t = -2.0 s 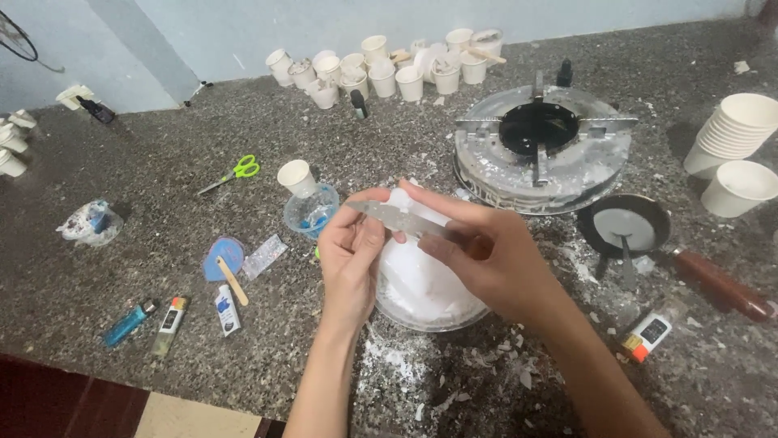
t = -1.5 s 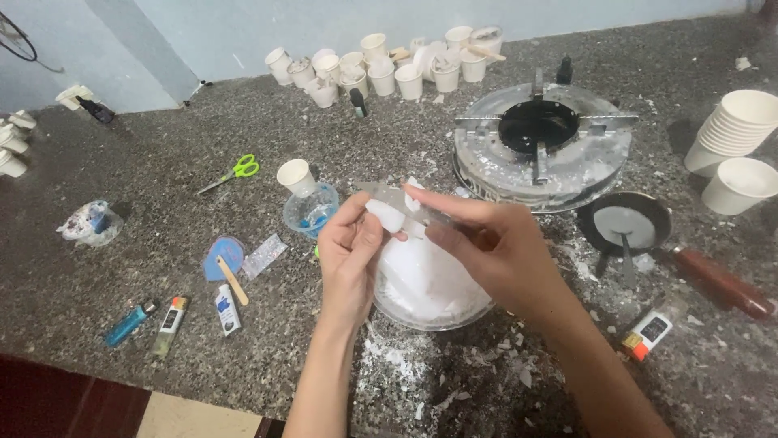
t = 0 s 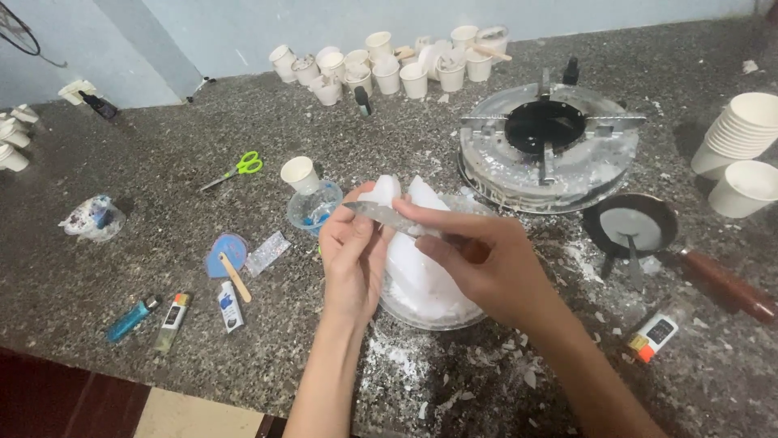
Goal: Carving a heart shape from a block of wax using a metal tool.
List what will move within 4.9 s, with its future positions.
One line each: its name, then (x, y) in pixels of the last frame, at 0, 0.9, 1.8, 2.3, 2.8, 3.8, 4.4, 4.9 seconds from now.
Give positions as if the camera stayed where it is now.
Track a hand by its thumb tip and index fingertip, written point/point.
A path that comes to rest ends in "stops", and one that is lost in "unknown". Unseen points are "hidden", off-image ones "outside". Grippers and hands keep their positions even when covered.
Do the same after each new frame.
small white wax heart: (382, 195) (392, 202) (384, 205) (389, 203) (387, 203) (385, 204) (388, 200) (390, 215)
metal knife with yellow handle: (423, 229) (434, 233) (426, 243) (433, 232) (428, 236) (425, 241) (431, 236) (443, 223)
left hand: (368, 217)/(373, 186) (375, 224)/(387, 193) (376, 221)/(384, 196) (376, 222)/(387, 201) (378, 223)/(385, 192) (384, 219)/(383, 192) (382, 221)/(379, 194) (383, 221)/(390, 197)
right hand: (420, 245)/(401, 211) (419, 243)/(403, 183) (413, 255)/(398, 184) (419, 245)/(403, 190) (415, 247)/(401, 187) (415, 253)/(401, 180) (416, 245)/(404, 180) (431, 236)/(413, 188)

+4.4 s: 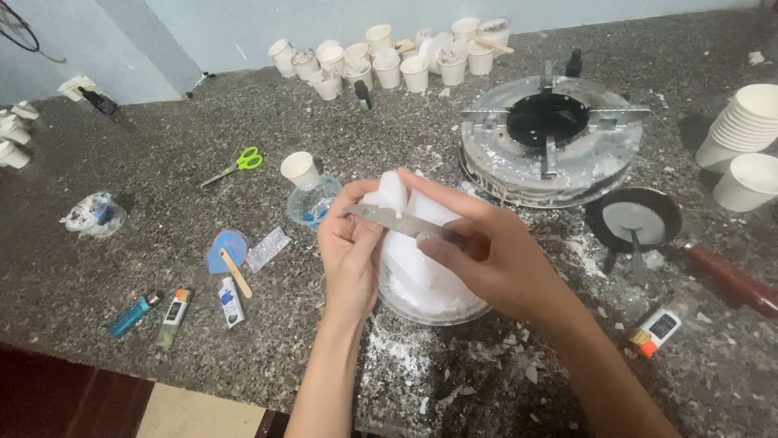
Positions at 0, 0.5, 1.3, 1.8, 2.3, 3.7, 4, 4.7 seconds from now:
metal knife with yellow handle: (432, 230) (444, 217) (430, 233) (434, 229) (438, 225) (436, 225) (432, 228) (435, 213)
left hand: (382, 216)/(379, 188) (383, 215)/(390, 192) (390, 215)/(391, 176) (388, 221)/(393, 179) (383, 219)/(387, 181) (378, 208)/(392, 185) (368, 206)/(371, 188) (380, 200)/(381, 166)
right hand: (417, 239)/(404, 174) (432, 230)/(413, 182) (418, 245)/(405, 175) (423, 243)/(406, 179) (426, 241)/(406, 183) (424, 237)/(407, 182) (419, 240)/(403, 184) (428, 227)/(412, 182)

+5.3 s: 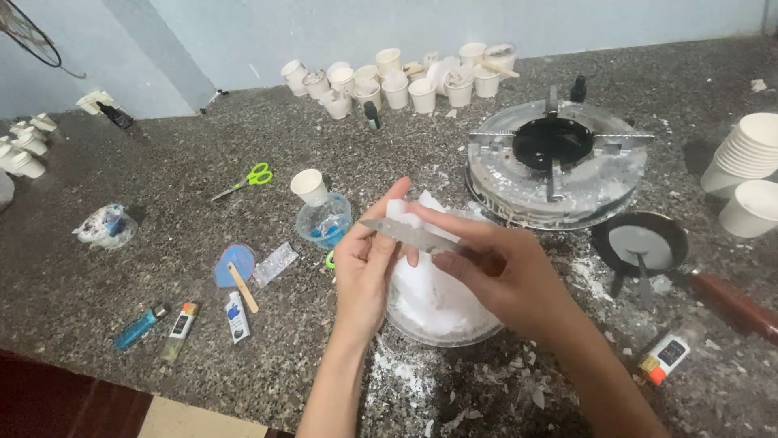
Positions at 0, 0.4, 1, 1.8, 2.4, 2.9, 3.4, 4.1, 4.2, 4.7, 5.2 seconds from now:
small white wax heart: (401, 214) (401, 215) (410, 220) (417, 231) (429, 230) (396, 203) (398, 209) stops
metal knife with yellow handle: (442, 246) (442, 246) (440, 252) (476, 236) (484, 240) (445, 226) (426, 255) stops
left hand: (392, 230)/(401, 184) (393, 224)/(404, 184) (409, 229)/(419, 262) (428, 246)/(403, 207) (441, 251)/(423, 216) (406, 219)/(386, 182) (404, 228)/(380, 202) (399, 234)/(373, 227) (398, 234)/(370, 226) (404, 231)/(376, 219) (398, 233)/(377, 224)
right hand: (436, 261)/(419, 211) (435, 263)/(417, 219) (439, 268)/(418, 230) (443, 233)/(430, 233) (447, 232)/(437, 227) (441, 235)/(425, 206) (412, 263)/(412, 192) (420, 258)/(412, 193) (419, 262)/(412, 194) (412, 268)/(410, 193) (418, 263)/(411, 194)

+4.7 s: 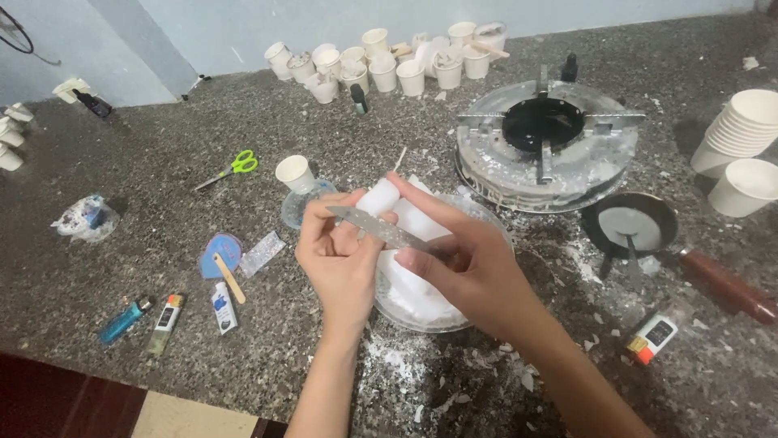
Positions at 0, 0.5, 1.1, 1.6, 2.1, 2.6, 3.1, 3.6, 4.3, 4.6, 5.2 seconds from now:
small white wax heart: (378, 198) (380, 197) (381, 196) (382, 196) (381, 210) (373, 201) (380, 197) (416, 219) (420, 219) (418, 214) (425, 217)
metal knife with yellow handle: (408, 242) (413, 239) (420, 234) (422, 234) (431, 223) (424, 226) (452, 207) (478, 219) (469, 225) (470, 219) (468, 218)
left hand: (389, 217)/(359, 205) (382, 219)/(360, 211) (383, 220)/(356, 216) (387, 222)/(357, 215) (395, 225)/(369, 212) (384, 216)/(361, 203) (373, 207)/(365, 177) (413, 229)/(404, 207) (414, 221)/(405, 197) (411, 218)/(410, 191) (410, 218)/(405, 201)
right hand: (395, 255)/(393, 178) (401, 249)/(394, 179) (406, 242)/(394, 182) (406, 243)/(395, 186) (416, 235)/(406, 192) (412, 235)/(396, 189) (439, 208)/(466, 254) (440, 216)/(431, 233) (430, 222)/(426, 212) (426, 224)/(422, 214) (432, 216)/(435, 230)

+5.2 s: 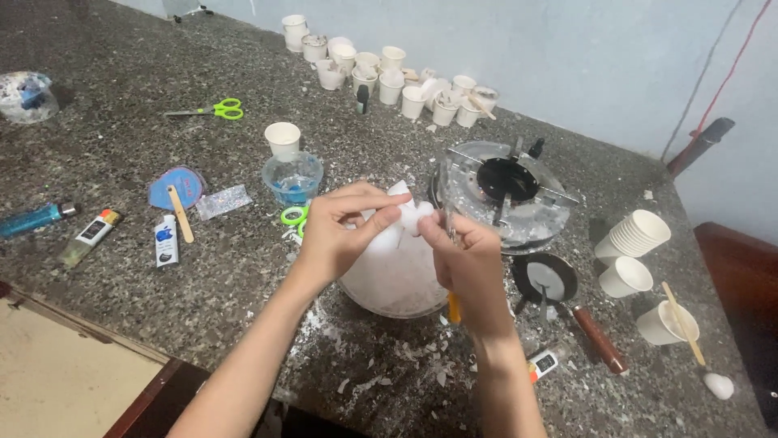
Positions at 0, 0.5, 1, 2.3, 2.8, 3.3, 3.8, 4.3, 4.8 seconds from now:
small white wax heart: (415, 217) (418, 208) (400, 190) (394, 184) (399, 185) (384, 179) (383, 185) (384, 191) (353, 165)
metal knife with yellow handle: (447, 229) (462, 225) (447, 222) (444, 205) (412, 219) (436, 205) (415, 219) (417, 217) (451, 197)
left hand: (403, 212)/(403, 197) (406, 214)/(404, 193) (387, 190)/(403, 174) (391, 197)/(398, 168) (399, 205)/(402, 166) (375, 183)/(395, 167) (381, 190)/(394, 173) (378, 196)/(387, 177) (346, 163)/(363, 153)
right hand: (421, 217)/(417, 230) (409, 217)/(427, 212) (402, 220)/(413, 219) (442, 197)/(421, 242) (419, 221)/(424, 173) (434, 215)/(434, 174) (411, 229)/(406, 179) (414, 231)/(409, 189) (463, 152)/(436, 122)

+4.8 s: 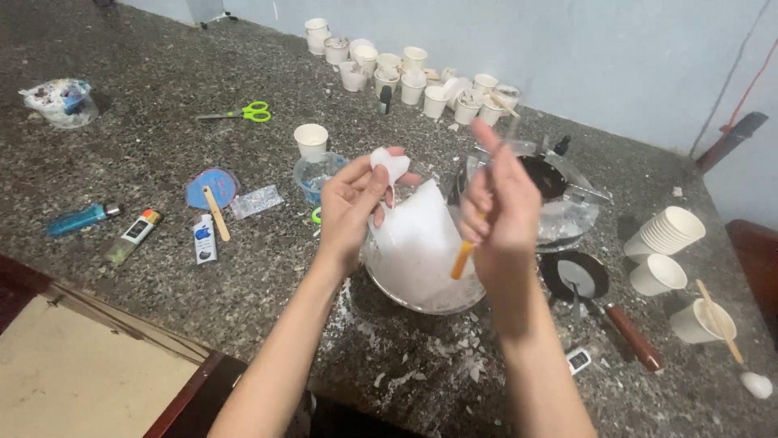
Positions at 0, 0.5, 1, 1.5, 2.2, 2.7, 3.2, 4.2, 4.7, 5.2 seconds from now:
small white wax heart: (389, 164) (401, 170) (409, 177) (416, 184) (427, 197) (417, 197) (410, 195) (434, 194) (429, 187) (438, 198)
metal knife with yellow handle: (489, 195) (471, 209) (545, 198) (527, 212) (459, 225) (449, 227) (472, 208) (453, 215) (468, 207) (445, 215)
left hand: (384, 163)/(397, 153) (395, 171)/(410, 157) (403, 181)/(416, 162) (409, 184)/(423, 174) (427, 203)/(428, 196) (415, 196)/(425, 183) (406, 183)/(426, 182) (397, 171)/(427, 210) (415, 175)/(441, 189) (424, 191)/(425, 215)
right hand: (503, 150)/(473, 121) (456, 210)/(435, 189) (529, 189)/(488, 170) (475, 213)/(458, 200) (443, 232)/(447, 194) (436, 237)/(441, 192) (476, 218)/(461, 179) (450, 230)/(459, 185) (473, 218)/(460, 188) (448, 226)/(446, 192)

